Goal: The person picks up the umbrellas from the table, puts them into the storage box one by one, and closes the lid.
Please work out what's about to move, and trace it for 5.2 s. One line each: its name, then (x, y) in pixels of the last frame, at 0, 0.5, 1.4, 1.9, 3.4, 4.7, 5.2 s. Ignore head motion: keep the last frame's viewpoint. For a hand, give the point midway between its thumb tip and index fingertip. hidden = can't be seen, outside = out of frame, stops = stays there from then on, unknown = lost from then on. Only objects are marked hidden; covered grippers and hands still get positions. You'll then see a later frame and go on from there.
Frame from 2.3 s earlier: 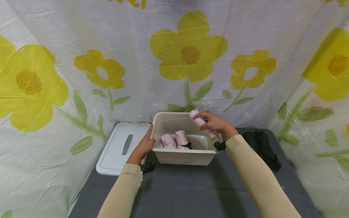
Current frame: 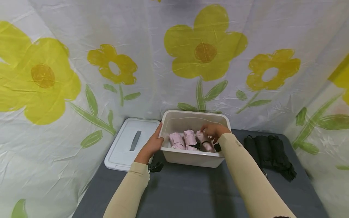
small black folded umbrella: (251, 150) (251, 150) (251, 150) (251, 150) (251, 150) (251, 150) (257, 154)
right hand: (199, 133) (200, 131) (206, 131) (210, 131) (235, 135) (238, 144) (241, 145)

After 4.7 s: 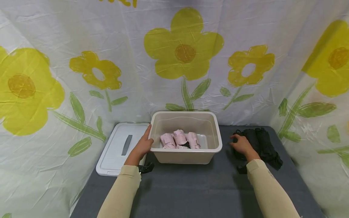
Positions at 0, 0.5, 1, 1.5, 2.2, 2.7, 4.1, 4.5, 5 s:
small black folded umbrella: (239, 148) (239, 145) (238, 142) (237, 141) (240, 142) (241, 145) (234, 150) (229, 150) (218, 150)
right hand: (227, 140) (229, 140) (231, 140) (230, 140) (231, 142) (231, 142) (230, 137) (229, 133) (227, 129)

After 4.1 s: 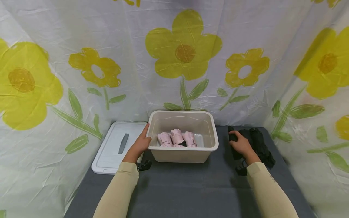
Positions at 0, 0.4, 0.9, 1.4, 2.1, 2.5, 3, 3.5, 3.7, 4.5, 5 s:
small black folded umbrella: (234, 144) (233, 141) (232, 137) (229, 132) (223, 127) (218, 125) (212, 123) (206, 123) (204, 122) (200, 127) (199, 131)
right hand: (226, 136) (225, 133) (223, 129) (221, 125) (215, 120) (210, 118) (204, 117) (198, 117) (195, 117) (190, 124) (188, 129)

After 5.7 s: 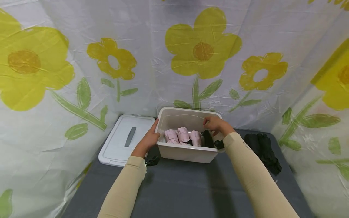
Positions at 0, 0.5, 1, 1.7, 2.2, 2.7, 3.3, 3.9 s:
right hand: (200, 126) (203, 127) (204, 127) (212, 127) (219, 127) (227, 128) (239, 131) (248, 135)

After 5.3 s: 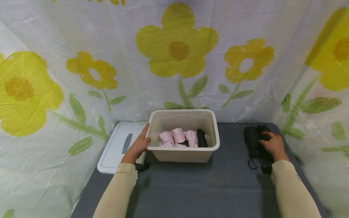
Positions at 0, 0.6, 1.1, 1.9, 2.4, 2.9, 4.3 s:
large black folded umbrella: (267, 145) (267, 145) (268, 145) (268, 143) (259, 139) (248, 136) (219, 124)
right hand: (258, 136) (257, 139) (259, 141) (257, 134) (250, 130) (241, 128) (214, 122)

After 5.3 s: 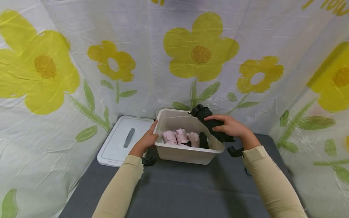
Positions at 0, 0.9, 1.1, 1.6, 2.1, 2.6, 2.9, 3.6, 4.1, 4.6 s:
large black folded umbrella: (213, 124) (197, 125) (195, 125) (190, 129) (181, 133) (177, 135) stops
right hand: (205, 124) (190, 125) (188, 126) (182, 128) (180, 123) (182, 124) (185, 125) (195, 124) (204, 124) (213, 125)

